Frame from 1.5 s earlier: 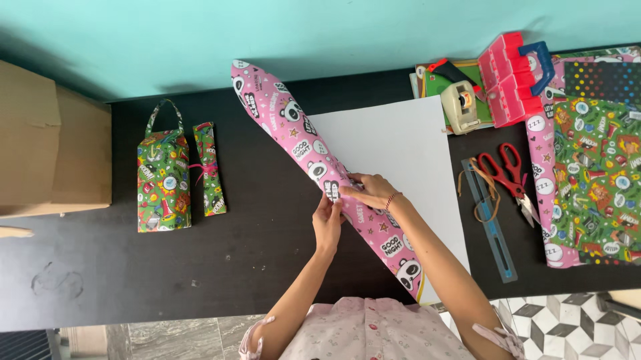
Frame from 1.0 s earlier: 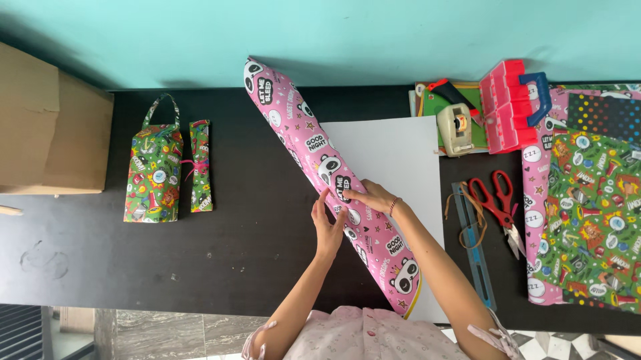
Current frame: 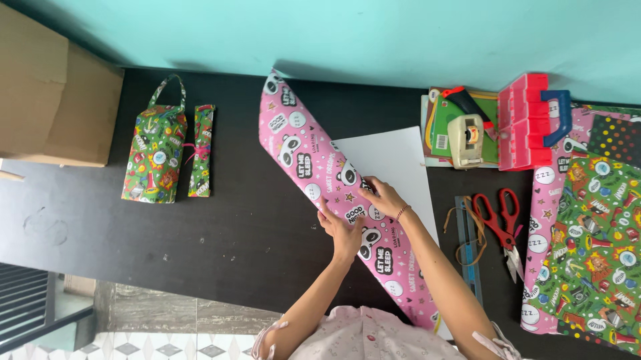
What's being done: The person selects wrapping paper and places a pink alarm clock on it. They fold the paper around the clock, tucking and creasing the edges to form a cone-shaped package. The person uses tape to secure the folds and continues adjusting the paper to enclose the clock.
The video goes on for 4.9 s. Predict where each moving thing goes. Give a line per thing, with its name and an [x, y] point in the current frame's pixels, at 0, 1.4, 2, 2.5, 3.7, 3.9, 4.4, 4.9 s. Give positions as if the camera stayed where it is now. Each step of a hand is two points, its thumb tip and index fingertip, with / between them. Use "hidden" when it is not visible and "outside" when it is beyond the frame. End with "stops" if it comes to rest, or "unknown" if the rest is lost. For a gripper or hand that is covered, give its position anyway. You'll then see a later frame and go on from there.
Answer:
pink panda wrapping paper: [353, 202] [334, 210] [344, 210] [359, 211] [361, 214] [358, 215] stops
left hand: [363, 219]/[320, 199] [323, 196]/[328, 184] [331, 195]/[334, 187] [379, 212]/[379, 208] [381, 210]/[376, 210] [381, 213]/[374, 206] [378, 220]/[356, 206] [377, 217]/[356, 208]
right hand: [359, 190]/[364, 179] [336, 200]/[347, 198] [416, 227]/[425, 237] [386, 215]/[389, 214] [414, 223]/[411, 208] [409, 222]/[402, 202] [413, 221]/[402, 203] [396, 205]/[390, 191]

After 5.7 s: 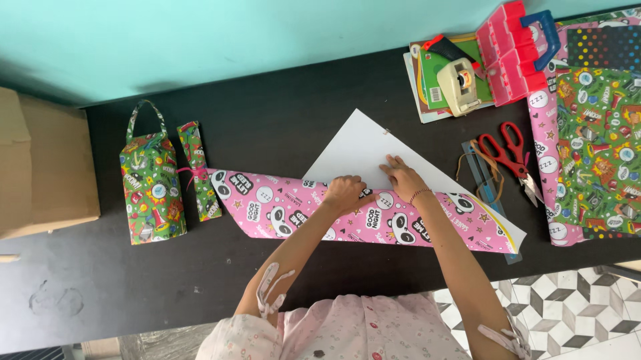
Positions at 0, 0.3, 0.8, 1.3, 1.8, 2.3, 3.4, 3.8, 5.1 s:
pink panda wrapping paper: [361, 198] [360, 194] [362, 198] [362, 198] [350, 195] [343, 193] [358, 193] [357, 195] [363, 198]
brown twine: [485, 175] [485, 175] [485, 175] [485, 175] [485, 175] [461, 145] [475, 150] [469, 148] [482, 165]
left hand: [379, 199]/[358, 194] [379, 197]/[359, 192] [380, 199]/[360, 192] [378, 198]/[360, 190] [366, 191]/[350, 185] [358, 188]/[345, 182] [372, 189]/[361, 181] [373, 192]/[362, 185] [371, 196]/[364, 189]
right hand: [393, 177]/[381, 166] [394, 170]/[382, 161] [424, 115]/[425, 103] [426, 136]/[431, 120] [438, 145]/[443, 128] [466, 157]/[474, 138] [474, 161]/[474, 138] [464, 147]/[465, 141] [384, 213]/[387, 192]

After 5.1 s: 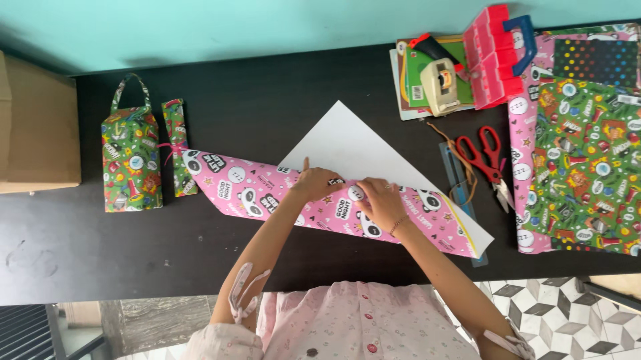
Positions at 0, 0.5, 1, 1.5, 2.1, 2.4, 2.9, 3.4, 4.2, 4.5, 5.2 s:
left hand: [344, 186]/[339, 180] [344, 191]/[338, 186] [343, 187]/[349, 181] [342, 188]/[353, 184] [366, 199]/[363, 194] [365, 194]/[363, 194] [372, 199]/[369, 193] [373, 199]/[366, 194] [341, 179]/[326, 183] [342, 179]/[322, 185] [337, 168]/[329, 167]
right hand: [355, 204]/[359, 183] [364, 198]/[379, 193] [439, 203]/[438, 195] [443, 208]/[440, 197] [433, 208]/[433, 201] [375, 204]/[381, 189] [415, 192]/[422, 191] [438, 207]/[437, 198] [429, 197]/[438, 187] [343, 203]/[351, 188] [342, 198]/[345, 192]

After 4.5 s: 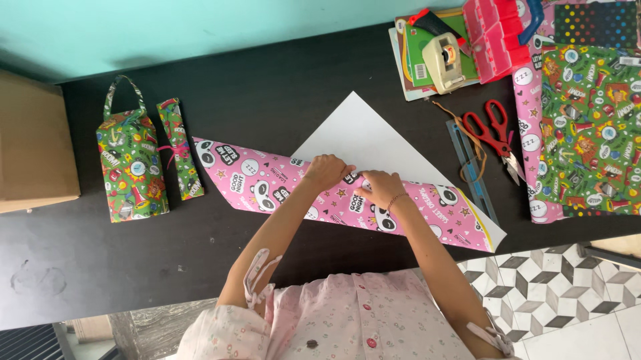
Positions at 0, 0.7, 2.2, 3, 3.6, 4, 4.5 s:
pink panda wrapping paper: [347, 184] [342, 185] [343, 188] [347, 200] [342, 200] stops
left hand: [352, 167]/[333, 176] [347, 157]/[338, 156] [334, 160]/[329, 154] [322, 196]/[343, 190] [325, 228]/[336, 214] [321, 222]/[333, 213] [320, 225]/[327, 215]
right hand: [356, 192]/[363, 176] [354, 186]/[356, 180] [355, 182]/[375, 171] [356, 228]/[365, 213] [353, 227]/[362, 220] [367, 232]/[364, 225] [340, 225]/[340, 195]

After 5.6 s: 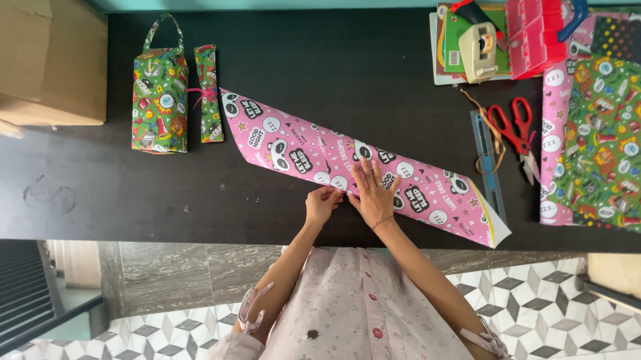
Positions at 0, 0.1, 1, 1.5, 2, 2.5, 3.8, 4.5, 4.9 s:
pink panda wrapping paper: [359, 170] [356, 171] [356, 160] [354, 161] [352, 173] [351, 169] [351, 173] [353, 166] [346, 163]
beige tape dispenser: [478, 52] [478, 52] [478, 52] [478, 52] [471, 54] [435, 99] [429, 98] stops
left hand: [339, 190]/[340, 191] [334, 191]/[334, 192] [336, 181]/[340, 173] [333, 183]/[339, 173] [330, 193]/[336, 183] [331, 190]/[337, 180] [333, 194]/[339, 183] [337, 191]/[355, 142] [338, 191]/[359, 135]
right hand: [350, 194]/[353, 165] [348, 193]/[352, 166] [368, 168]/[380, 153] [465, 85]/[496, 68] [462, 77]/[483, 71] [428, 124]/[450, 107] [442, 133]/[445, 131] [373, 200]/[382, 182] [359, 207]/[368, 186]

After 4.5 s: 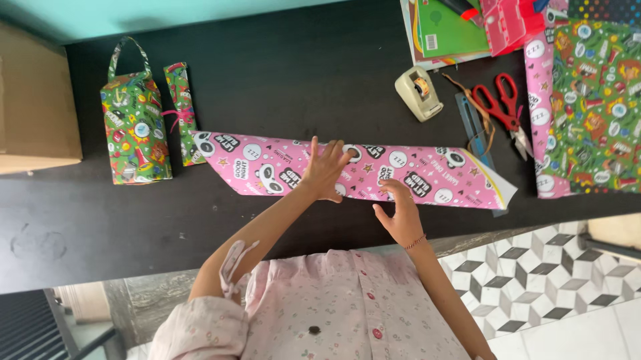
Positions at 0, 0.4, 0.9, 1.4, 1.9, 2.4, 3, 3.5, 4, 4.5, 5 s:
pink panda wrapping paper: [351, 172] [343, 170] [356, 198] [355, 193] [356, 186] [359, 187] [356, 187] [352, 191] [355, 189] [344, 190] [352, 192]
left hand: [338, 199]/[349, 148] [339, 198]/[352, 141] [335, 218]/[344, 170] [337, 198]/[352, 176] [343, 202]/[347, 186] [348, 202]/[351, 183] [346, 203]/[349, 187] [347, 191]/[344, 183] [343, 186]/[338, 179] [341, 184]/[332, 184] [334, 191]/[331, 186]
right hand: [376, 206]/[383, 187] [362, 212]/[369, 191] [361, 221]/[372, 196] [357, 198]/[372, 169] [359, 190]/[375, 160] [367, 178]/[367, 175] [360, 186]/[359, 161] [358, 193]/[349, 172] [357, 189]/[350, 176] [373, 172]/[369, 173] [356, 185]/[357, 181]

